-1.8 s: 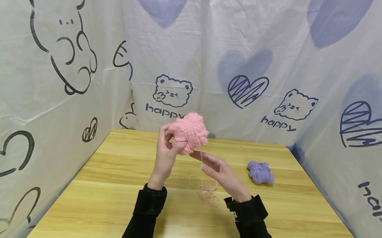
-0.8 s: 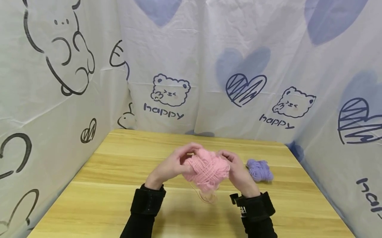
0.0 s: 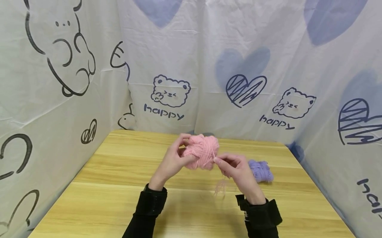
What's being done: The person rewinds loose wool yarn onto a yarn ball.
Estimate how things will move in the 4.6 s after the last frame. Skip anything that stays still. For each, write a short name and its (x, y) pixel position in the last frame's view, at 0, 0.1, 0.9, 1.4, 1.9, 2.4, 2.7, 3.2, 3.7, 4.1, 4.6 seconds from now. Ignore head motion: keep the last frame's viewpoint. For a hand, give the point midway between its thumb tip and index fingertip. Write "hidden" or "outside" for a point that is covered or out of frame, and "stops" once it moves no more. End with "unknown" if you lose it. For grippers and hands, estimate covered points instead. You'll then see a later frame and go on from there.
pink yarn ball: (201, 152) (199, 147) (204, 150) (204, 172) (199, 150) (194, 140) (202, 153) (205, 172) (201, 160) (195, 145) (206, 168)
left hand: (194, 148) (191, 144) (193, 147) (198, 164) (192, 149) (183, 140) (191, 149) (197, 166) (195, 158) (187, 147) (196, 163)
right hand: (213, 162) (210, 165) (210, 170) (222, 158) (214, 163) (203, 169) (209, 169) (218, 157) (215, 161) (206, 168) (213, 166)

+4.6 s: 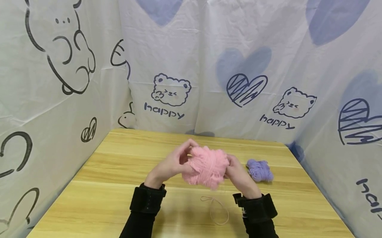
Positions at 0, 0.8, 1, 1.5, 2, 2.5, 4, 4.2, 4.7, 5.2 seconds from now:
pink yarn ball: (207, 167) (199, 152) (196, 145) (202, 152) (206, 179) (201, 165) (209, 173) (207, 177) (200, 160) (200, 146)
left hand: (196, 163) (192, 151) (187, 146) (192, 151) (199, 172) (197, 161) (196, 166) (197, 168) (195, 157) (189, 146)

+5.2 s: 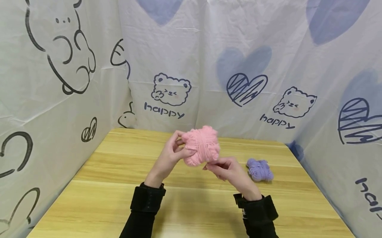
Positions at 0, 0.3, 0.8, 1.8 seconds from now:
pink yarn ball: (201, 145) (206, 159) (207, 172) (203, 151)
left hand: (189, 146) (195, 155) (200, 167) (198, 151)
right hand: (206, 168) (215, 168) (220, 158) (215, 158)

